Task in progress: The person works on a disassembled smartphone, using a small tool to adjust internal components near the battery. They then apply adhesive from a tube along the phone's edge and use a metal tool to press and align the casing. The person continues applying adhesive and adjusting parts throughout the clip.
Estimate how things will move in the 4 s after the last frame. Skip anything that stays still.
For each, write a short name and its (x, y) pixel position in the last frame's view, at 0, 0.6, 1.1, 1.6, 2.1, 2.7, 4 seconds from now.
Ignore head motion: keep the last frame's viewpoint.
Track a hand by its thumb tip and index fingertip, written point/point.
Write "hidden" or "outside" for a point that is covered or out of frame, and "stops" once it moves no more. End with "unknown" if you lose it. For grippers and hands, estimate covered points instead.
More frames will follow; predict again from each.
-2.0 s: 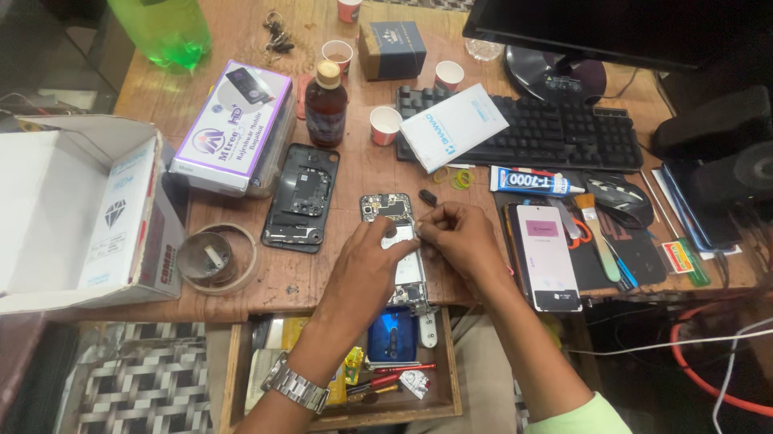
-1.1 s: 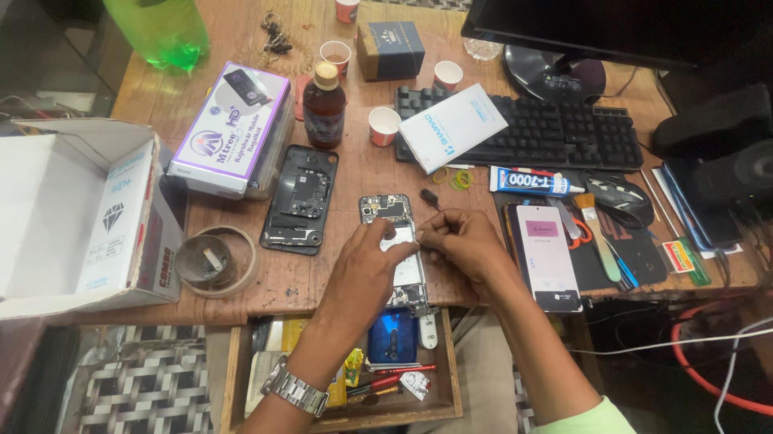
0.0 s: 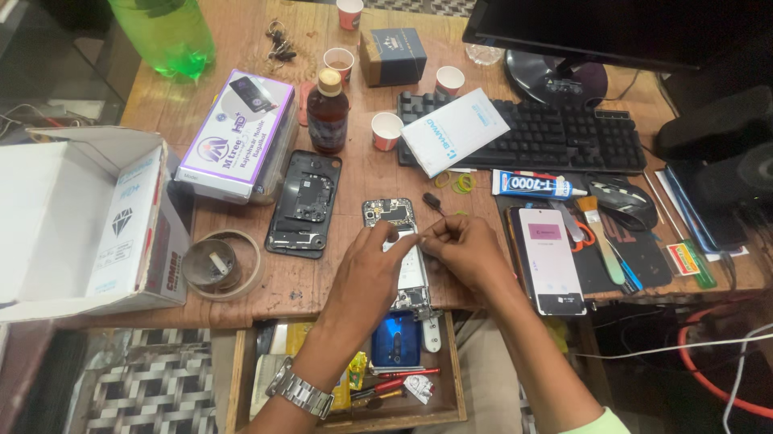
left hand: (390, 259)/(415, 235) (395, 259)/(418, 243) (397, 260)/(420, 248) stops
right hand: (424, 242)/(425, 241) (429, 263)/(428, 262) (429, 270)/(430, 270) (430, 284)/(430, 284) (432, 284)/(431, 284) (431, 275)/(430, 277) (431, 265)/(434, 274)

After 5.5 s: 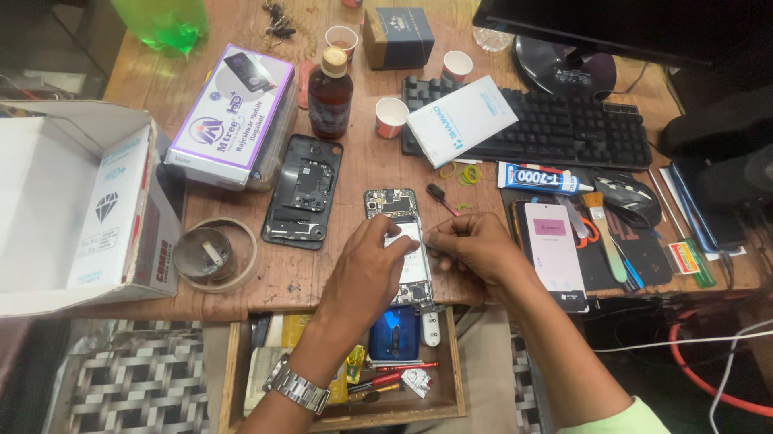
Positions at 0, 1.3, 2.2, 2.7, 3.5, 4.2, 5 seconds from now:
right hand: (430, 238)/(431, 244) (431, 232)/(432, 237) (429, 227)/(429, 232) (431, 224)/(431, 230) (432, 220)/(430, 227) (428, 224)/(426, 226) (438, 339)/(440, 304)

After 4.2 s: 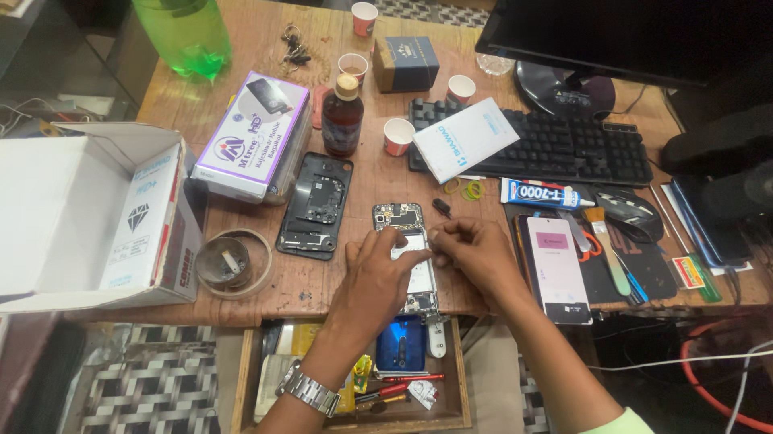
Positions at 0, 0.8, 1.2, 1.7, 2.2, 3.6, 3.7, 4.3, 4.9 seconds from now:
left hand: (406, 268)/(427, 254) (411, 270)/(431, 257) (413, 286)/(432, 263) (420, 316)/(420, 293) (408, 314)/(413, 294) (412, 329)/(411, 315) (412, 329)/(412, 315) (407, 330)/(410, 318) (405, 325)/(405, 311)
right hand: (434, 237)/(432, 240) (444, 350)/(446, 315) (443, 334)/(447, 314) (443, 342)/(447, 320) (440, 340)/(443, 321) (434, 330)/(443, 310) (433, 332)/(442, 311) (446, 327)/(452, 290) (453, 315)/(435, 288)

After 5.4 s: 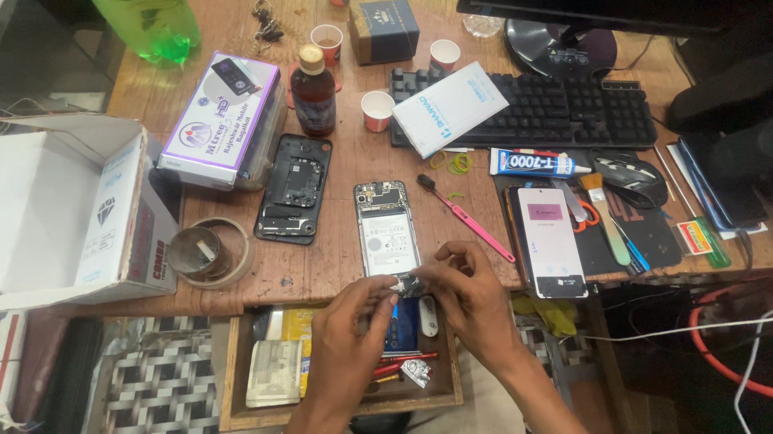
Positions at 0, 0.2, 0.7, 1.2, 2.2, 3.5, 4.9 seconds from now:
small dark circuit board: (407, 285) (405, 284) (410, 293) (410, 296) (427, 301) (365, 254) hidden
left hand: (392, 301)/(390, 281) (392, 299)/(389, 283) (393, 305)/(385, 292) (392, 301)/(373, 294) (410, 305)/(386, 292) (348, 271)/(352, 242) (406, 287)/(376, 234)
right hand: (432, 287)/(418, 271) (431, 287)/(419, 271) (434, 283)/(422, 269) (436, 278)/(426, 259) (449, 287)/(417, 255) (419, 216)/(422, 211) (424, 250)/(430, 255)

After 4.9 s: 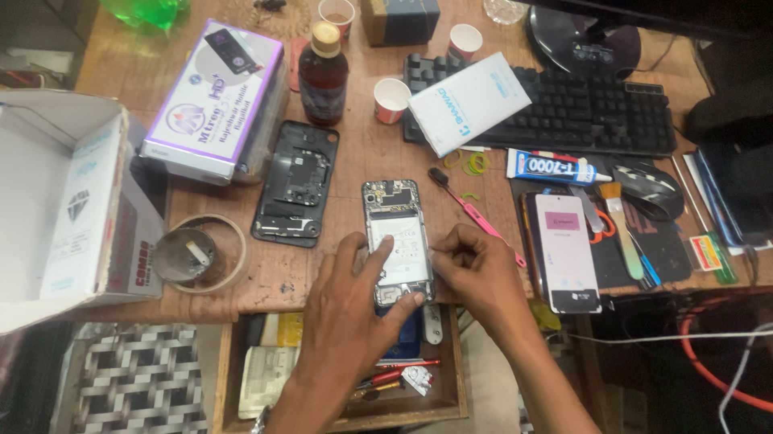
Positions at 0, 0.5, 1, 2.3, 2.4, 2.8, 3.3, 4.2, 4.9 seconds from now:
right hand: (433, 256)/(439, 261) (434, 262)/(434, 259) (434, 261)/(436, 258) (433, 264)/(435, 261) (433, 263)/(435, 261) (431, 256)/(432, 253) (435, 246)/(432, 251) (434, 241)/(435, 247) (429, 212)/(430, 222)

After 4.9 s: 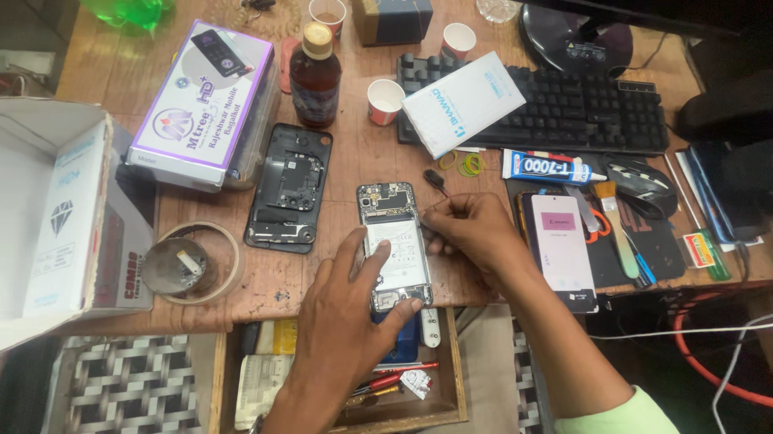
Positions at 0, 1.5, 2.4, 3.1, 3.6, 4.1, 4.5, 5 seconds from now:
left hand: (415, 305)/(383, 245) (427, 248)/(423, 229) (423, 259)/(418, 234) (402, 273)/(418, 235) (406, 276)/(421, 242) (408, 273)/(423, 248) (405, 281)/(420, 236) (405, 281)/(420, 234)
right hand: (426, 215)/(427, 225) (444, 218)/(437, 207) (427, 217)/(427, 210) (422, 217)/(422, 215) (425, 227)/(421, 212) (441, 263)/(420, 229) (440, 238)/(425, 224) (427, 215)/(430, 210)

